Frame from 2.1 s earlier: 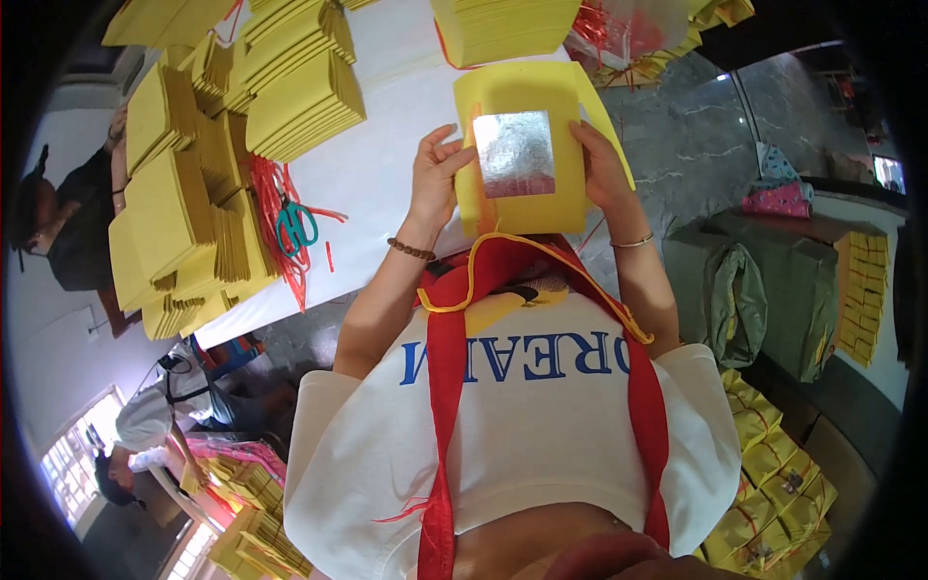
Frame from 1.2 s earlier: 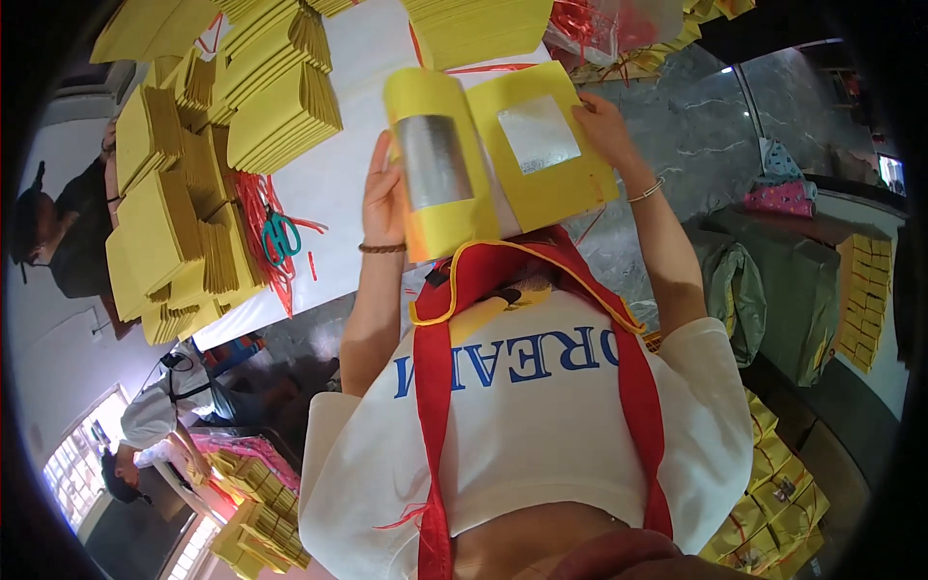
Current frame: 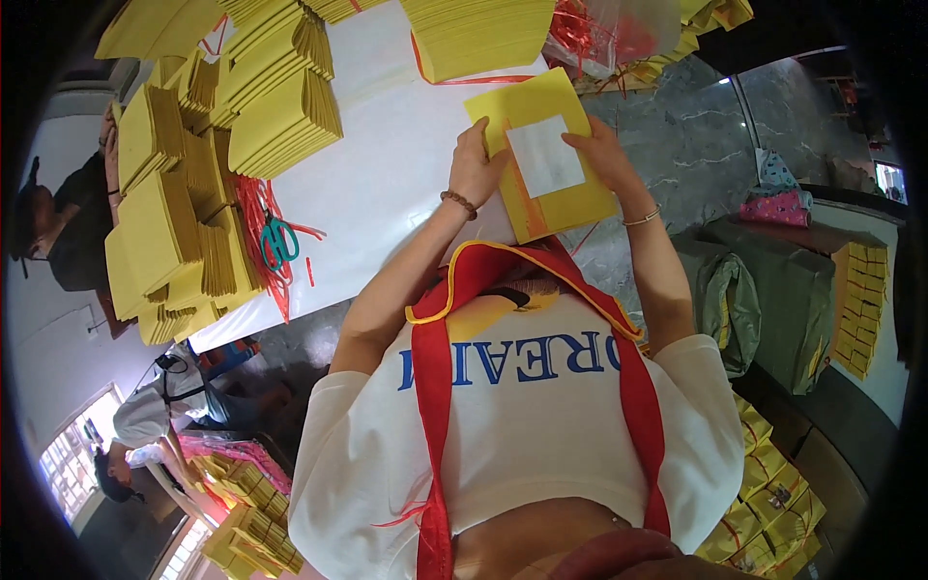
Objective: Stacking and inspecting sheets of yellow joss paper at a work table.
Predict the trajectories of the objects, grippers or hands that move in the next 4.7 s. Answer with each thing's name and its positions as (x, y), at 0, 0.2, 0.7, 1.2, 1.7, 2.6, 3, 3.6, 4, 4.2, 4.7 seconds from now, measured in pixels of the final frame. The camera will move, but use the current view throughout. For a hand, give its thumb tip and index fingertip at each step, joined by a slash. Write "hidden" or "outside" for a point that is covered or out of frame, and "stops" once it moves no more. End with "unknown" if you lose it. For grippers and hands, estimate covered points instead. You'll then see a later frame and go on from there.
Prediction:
thin bunch of yellow joss paper: (542, 155) (536, 158) (483, 173) (467, 167) (454, 176) (457, 187) (460, 185) (474, 191) (474, 198) (459, 210) (451, 185)
yellow foil sheet with orange stripe: (542, 155) (536, 158) (508, 164) (480, 170) (454, 176) (457, 187) (461, 200) (368, 211) (305, 175) (344, 148) (429, 136)
left hand: (508, 154)/(481, 122) (478, 118)/(432, 73) (414, 193)/(422, 182) (414, 205)/(410, 186) (401, 188)/(395, 167) (419, 159)/(419, 147) (429, 193)/(431, 184) (316, 219)/(321, 200) (256, 202)/(253, 180) (292, 162)/(291, 137) (405, 164)/(421, 152)
right hand: (564, 133)/(563, 117) (563, 140)/(555, 117) (566, 148)/(546, 118) (552, 148)/(544, 137) (515, 147)/(500, 142) (505, 154)/(489, 151) (514, 156)/(493, 145) (499, 159)/(484, 146) (521, 158)/(502, 146) (506, 170)/(489, 159) (499, 144)/(484, 125)

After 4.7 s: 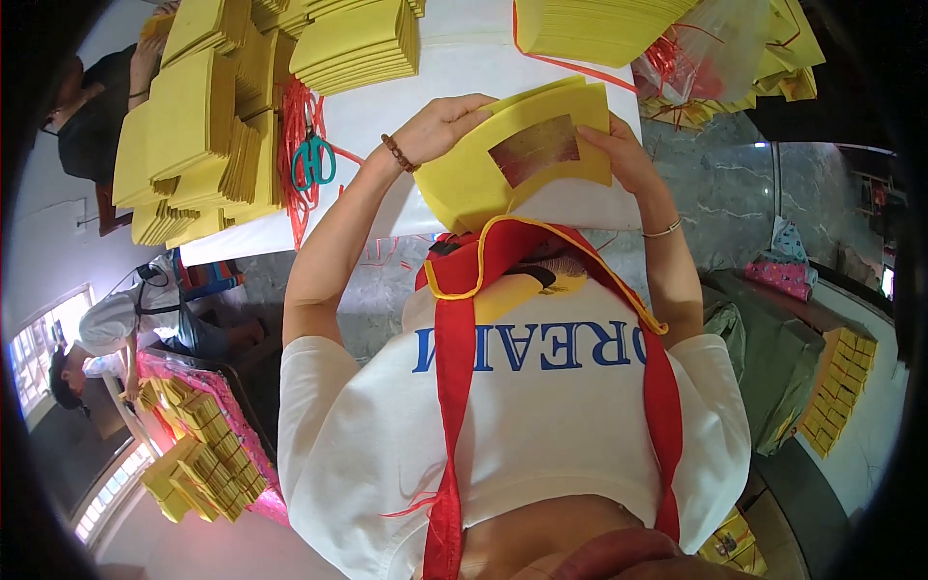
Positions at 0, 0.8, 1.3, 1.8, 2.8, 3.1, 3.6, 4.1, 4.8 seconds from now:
thin bunch of yellow joss paper: (522, 152) (523, 138) (516, 136) (515, 122) (506, 121) (504, 120) (475, 129) (487, 100) (505, 93)
left hand: (488, 115)/(503, 110) (442, 172)/(465, 119) (462, 159)/(451, 104) (458, 138)/(440, 95) (439, 133)/(437, 114) (437, 134)/(438, 121) (442, 127)/(443, 119) (450, 131)/(423, 64) (469, 112)/(448, 75)
right hand: (579, 129)/(567, 108) (586, 142)/(586, 124) (577, 152)/(575, 116) (579, 134)/(580, 105) (579, 117)/(570, 91) (585, 120)/(575, 73) (499, 161)/(470, 102) (535, 94)/(524, 84) (545, 110)/(541, 90)

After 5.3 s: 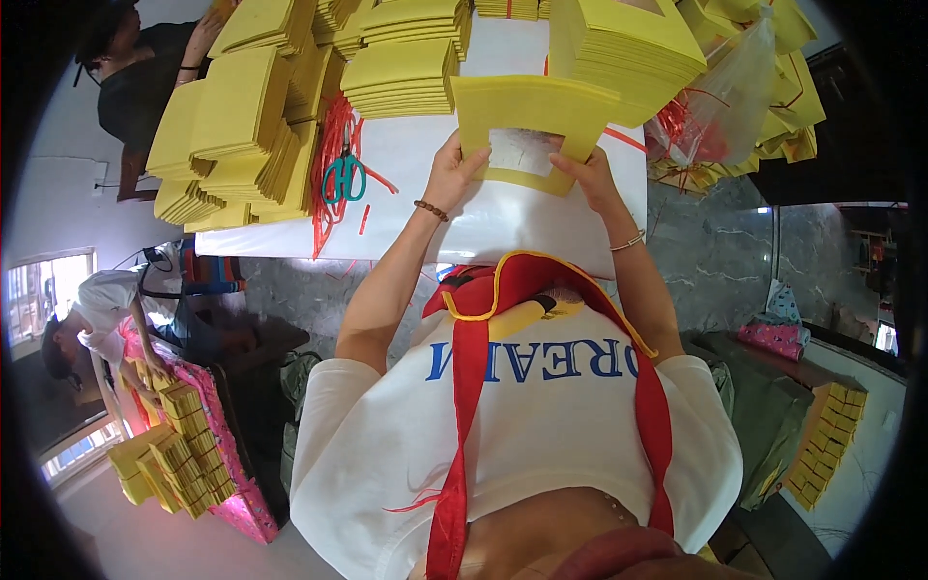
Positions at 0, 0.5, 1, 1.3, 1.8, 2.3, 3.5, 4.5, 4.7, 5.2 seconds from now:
thin bunch of yellow joss paper: (529, 133) (516, 139) (506, 152) (523, 150) (524, 150) (521, 178) (512, 189) (510, 186) (510, 187) (505, 179)
left hand: (487, 152)/(487, 131) (478, 142)/(476, 121) (470, 158)/(465, 143) (484, 171)/(478, 147) (453, 157)/(450, 123) (477, 193)/(501, 176) (480, 202)/(472, 202) (479, 186)/(464, 158) (518, 203)/(507, 166) (514, 210)/(502, 170)
right hand: (553, 156)/(551, 144) (550, 148)/(537, 139) (549, 166)/(537, 148) (552, 172)/(545, 159) (553, 169)/(540, 160) (553, 184)/(540, 181) (550, 206)/(556, 183) (547, 198)/(549, 177) (546, 198)/(549, 176) (514, 209)/(515, 176)

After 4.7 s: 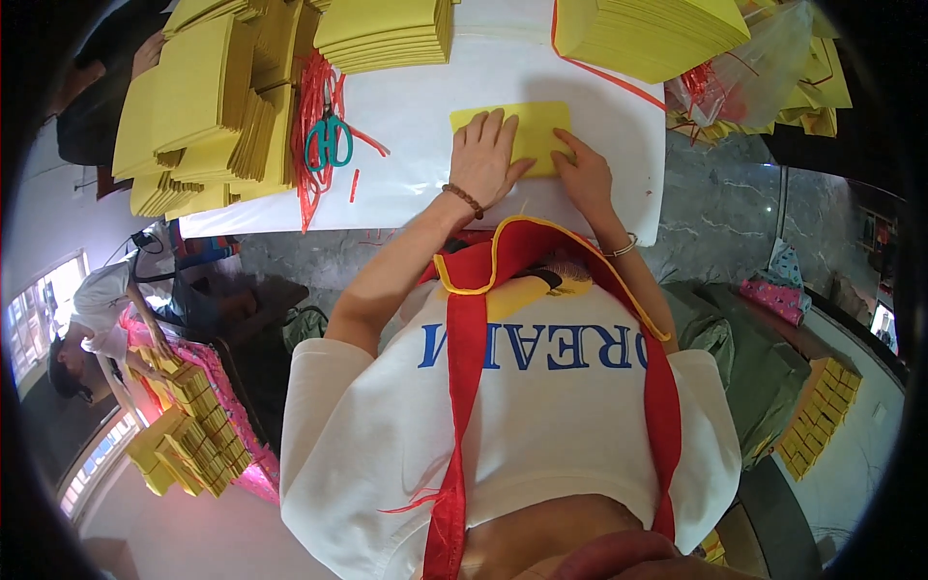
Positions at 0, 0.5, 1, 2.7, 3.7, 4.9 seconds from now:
left hand: (526, 159)/(513, 119) (520, 164)/(506, 121) (497, 159)/(501, 124) (393, 47)/(410, 24) (383, 52)/(415, 40) (473, 146)/(484, 109)
right hand: (556, 153)/(559, 128) (521, 165)/(523, 130) (499, 175)/(506, 133) (499, 175)/(505, 133) unknown

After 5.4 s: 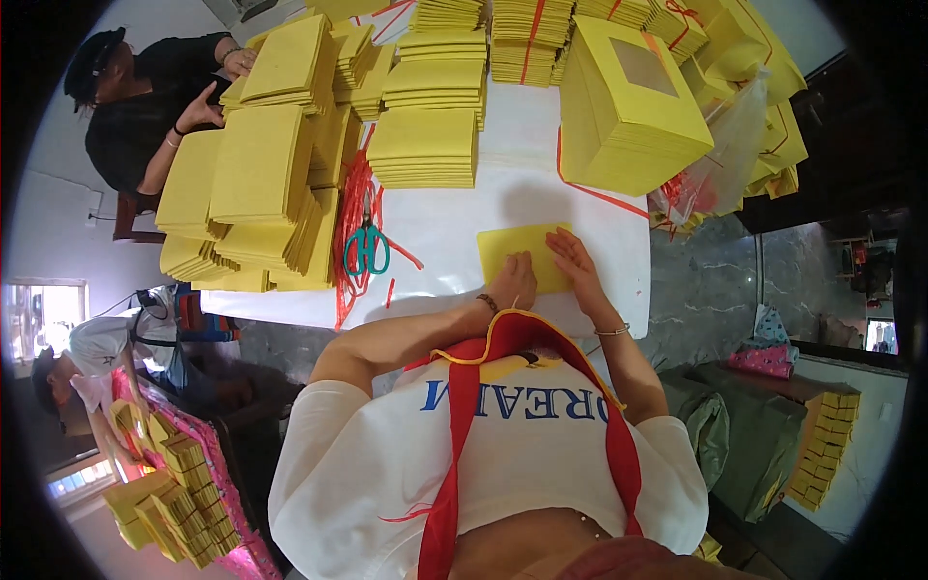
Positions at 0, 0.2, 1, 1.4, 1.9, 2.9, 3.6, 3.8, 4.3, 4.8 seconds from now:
thin bunch of yellow joss paper: (525, 257) (528, 255) (433, 214) stops
tall stack of foil-faced joss paper: (629, 107) (629, 107) (629, 107) (629, 107) (629, 107) (621, 108) (576, 149) (585, 144) (605, 139) (602, 143)
red plastic ribbon: (597, 196) (597, 196) (597, 196) (597, 196) (597, 196) (597, 196) (609, 245) (605, 245) (613, 239) (613, 239)
left hand: (523, 290)/(529, 267) (531, 282)/(536, 264) (426, 246)/(438, 221) (438, 256)/(433, 224) (523, 196)/(527, 193) (557, 90)/(579, 113) (444, 94)/(478, 120) (454, 96)/(488, 122) (481, 86)/(505, 89) (512, 209)/(520, 205)
right hand: (557, 258)/(556, 231) (575, 244)/(573, 226) (472, 251)/(465, 235) (483, 255)/(478, 233) (670, 201)/(661, 195) (654, 174)/(639, 163) (559, 229)/(572, 216) (630, 242)/(621, 232) (670, 149)/(641, 146) (652, 130)/(630, 127)

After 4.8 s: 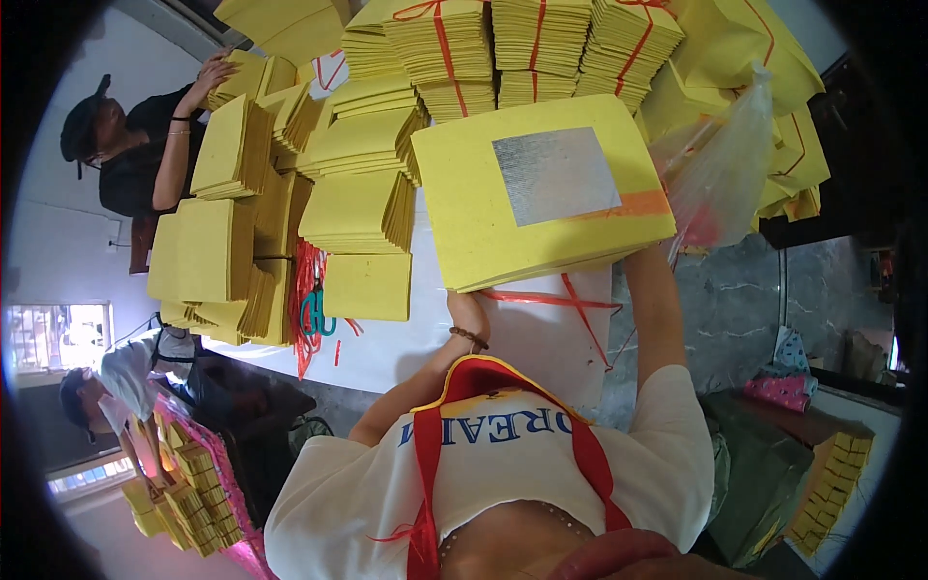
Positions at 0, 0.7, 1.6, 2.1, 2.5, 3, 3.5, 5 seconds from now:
tall stack of foil-faced joss paper: (545, 191) (573, 169) (583, 155) (584, 160) (586, 156) (587, 187) (584, 182) (586, 174)
left hand: (454, 267)/(466, 261) (469, 112)/(501, 119) (497, 167)/(511, 164) (498, 207)/(517, 200) (508, 208)/(523, 200) (556, 218)/(549, 159) (557, 192)/(566, 171) (560, 194)/(541, 137)
right hand: (629, 157)/(605, 153) (628, 257)/(623, 238) (612, 216)/(602, 202) (622, 215)/(608, 198) (635, 200)/(620, 183) (683, 194)/(659, 166) (687, 204)/(654, 174) (705, 195)/(673, 158)

